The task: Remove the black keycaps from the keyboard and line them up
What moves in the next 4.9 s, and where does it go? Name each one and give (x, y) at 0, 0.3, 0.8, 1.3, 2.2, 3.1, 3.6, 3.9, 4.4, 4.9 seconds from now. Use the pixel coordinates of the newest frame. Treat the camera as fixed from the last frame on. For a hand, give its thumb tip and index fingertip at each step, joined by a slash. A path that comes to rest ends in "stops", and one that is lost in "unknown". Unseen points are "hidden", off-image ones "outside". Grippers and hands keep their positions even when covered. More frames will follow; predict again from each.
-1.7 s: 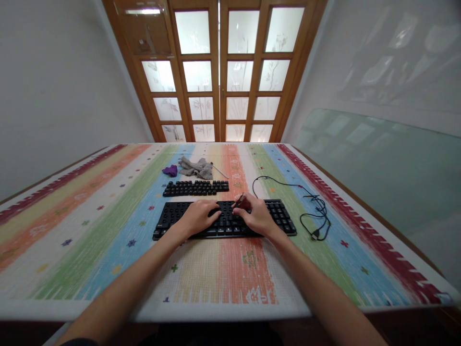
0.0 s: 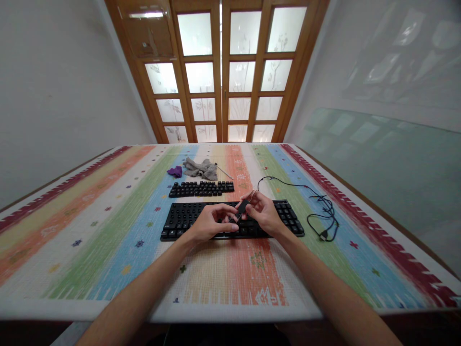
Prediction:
thin metal prying tool: (245, 200) (243, 200) (251, 199) (250, 196) (252, 193) (256, 190) (259, 189) (258, 191) (250, 199) (248, 214)
black keycap: (237, 217) (237, 215) (235, 217) (234, 214) (224, 194) stops
left hand: (239, 230)/(237, 215) (237, 224)/(235, 210) (238, 227)/(231, 215) (234, 215)/(232, 212) (225, 196)/(226, 200) (224, 196)/(224, 194) (223, 195)/(225, 189) (215, 195)/(216, 191) (244, 222)/(244, 217) (246, 221)/(243, 219)
right hand: (245, 206)/(245, 201) (245, 207)/(244, 203) (247, 202)/(246, 199) (247, 200)/(249, 198) (246, 200)/(248, 198) (251, 196)/(253, 195) (253, 195)/(256, 194) (253, 198)/(257, 195) (255, 206)/(250, 204) (250, 221)/(253, 219)

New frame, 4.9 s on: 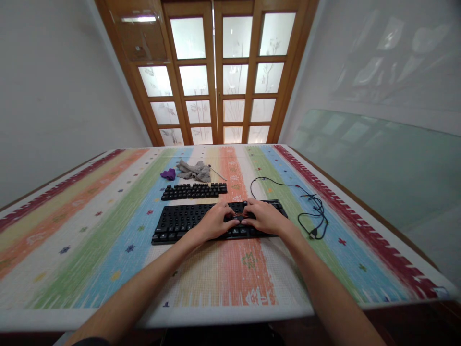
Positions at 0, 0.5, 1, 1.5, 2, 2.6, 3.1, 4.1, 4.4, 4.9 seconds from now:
thin metal prying tool: (241, 215) (240, 218) (239, 216) (240, 216) (241, 216) (238, 203) (233, 193) (231, 188) stops
left hand: (238, 221)/(235, 220) (238, 219)/(237, 222) (239, 219)/(236, 222) (239, 219)/(236, 222) (236, 218)/(239, 218) (216, 208)/(216, 206) (158, 194)/(159, 190) (157, 193)/(161, 192) (157, 193)/(161, 192) (159, 194)/(163, 197)
right hand: (242, 222)/(245, 220) (241, 222)/(243, 220) (243, 220)/(242, 220) (242, 219)/(242, 220) (244, 219)/(243, 219) (237, 207)/(234, 205) (232, 198)/(232, 197) (226, 198)/(227, 190) stops

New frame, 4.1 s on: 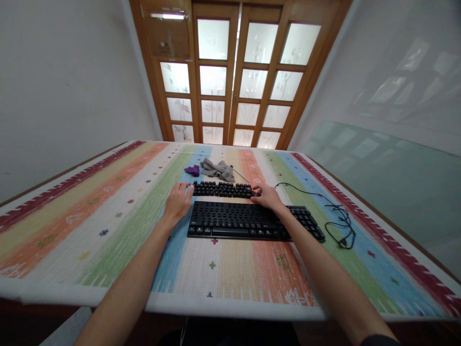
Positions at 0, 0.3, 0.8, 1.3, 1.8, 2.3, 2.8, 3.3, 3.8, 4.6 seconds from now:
thin metal prying tool: (257, 190) (256, 191) (257, 191) (255, 189) (256, 189) (275, 194) (278, 199) (267, 194) (223, 202) (204, 219)
left hand: (192, 187)/(193, 186) (192, 187)/(193, 187) (194, 189)/(195, 191) (193, 188)/(194, 191) (194, 188)/(194, 191) (202, 200)/(202, 204) (202, 202)/(201, 206) (201, 203)/(201, 207) (199, 201)/(196, 205) (196, 209)/(192, 212)
right hand: (252, 199)/(252, 191) (252, 198)/(252, 190) (250, 198)/(253, 191) (247, 194)/(253, 192) (251, 193)/(253, 192) (272, 197)/(275, 202) (275, 201)/(278, 205) (263, 197)/(263, 197) (218, 207)/(218, 206) (201, 224)/(201, 225)

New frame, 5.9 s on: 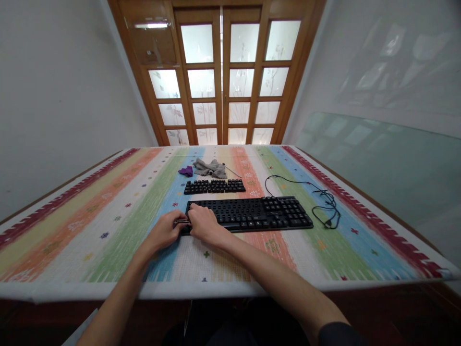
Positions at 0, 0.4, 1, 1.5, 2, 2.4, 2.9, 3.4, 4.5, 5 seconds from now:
thin metal prying tool: (183, 222) (183, 222) (182, 225) (183, 223) (185, 223) (183, 222) (182, 220) (182, 219) (184, 222) (185, 212)
black keycap: hidden hidden hidden hidden hidden hidden hidden (185, 225) (185, 226) (182, 215)
left hand: (185, 222)/(187, 223) (181, 224)/(187, 223) (182, 223)/(188, 223) (181, 223)/(188, 224) (185, 224)/(187, 222) (188, 224)/(186, 221) (187, 223)/(186, 221) (185, 225)/(186, 223) (178, 225)/(186, 225) (185, 215)/(187, 213)
right hand: (190, 226)/(190, 221) (190, 224)/(189, 224) (191, 225)/(189, 223) (190, 225)/(190, 223) (192, 226)/(191, 221) (189, 225)/(186, 216) (191, 223)/(190, 218) (190, 224)/(188, 221) (192, 224)/(190, 219) (192, 214)/(189, 211)

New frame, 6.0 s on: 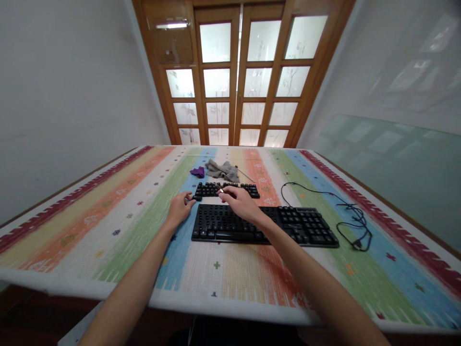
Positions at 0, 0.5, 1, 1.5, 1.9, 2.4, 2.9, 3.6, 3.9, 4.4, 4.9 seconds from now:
thin metal prying tool: (225, 192) (221, 182) (221, 185) (218, 201) (220, 206) (217, 210) (205, 203) (225, 200) (232, 204) (238, 200) (238, 203)
left hand: (194, 201)/(193, 194) (197, 200)/(196, 194) (198, 200)/(195, 194) (197, 200)/(195, 194) (195, 198)/(193, 204) (204, 206)/(194, 219) (203, 207)/(195, 220) (215, 223)/(218, 211) (217, 227)/(217, 218) (217, 219)/(218, 214) (217, 221)/(217, 218)
right hand: (219, 193)/(218, 198) (217, 188)/(214, 184) (216, 188)/(213, 184) (209, 212)/(213, 211) (212, 218)/(216, 216) (209, 221)/(211, 220) (200, 210)/(205, 213) (222, 203)/(221, 202) (230, 208)/(226, 206) (232, 205)/(230, 204) (229, 208)/(229, 209)

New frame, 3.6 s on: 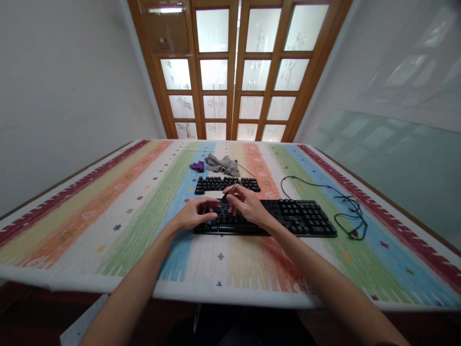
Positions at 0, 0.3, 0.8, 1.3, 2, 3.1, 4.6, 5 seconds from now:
thin metal prying tool: (228, 193) (235, 197) (241, 193) (241, 196) (242, 195) stops
black keycap: hidden hidden hidden (215, 213) (220, 213) (210, 192) (205, 191) (205, 191)
left hand: (218, 216)/(220, 204) (220, 219)/(219, 212) (220, 212)/(220, 208) (220, 214)/(220, 211) (223, 216)/(223, 211) (213, 195)/(212, 195) (207, 194)/(209, 194) (206, 195)/(210, 193)
right hand: (225, 196)/(224, 196) (234, 201)/(229, 199) (236, 197)/(233, 197) (233, 200)/(232, 202) (234, 202)/(233, 203) (238, 197)/(237, 200) stops

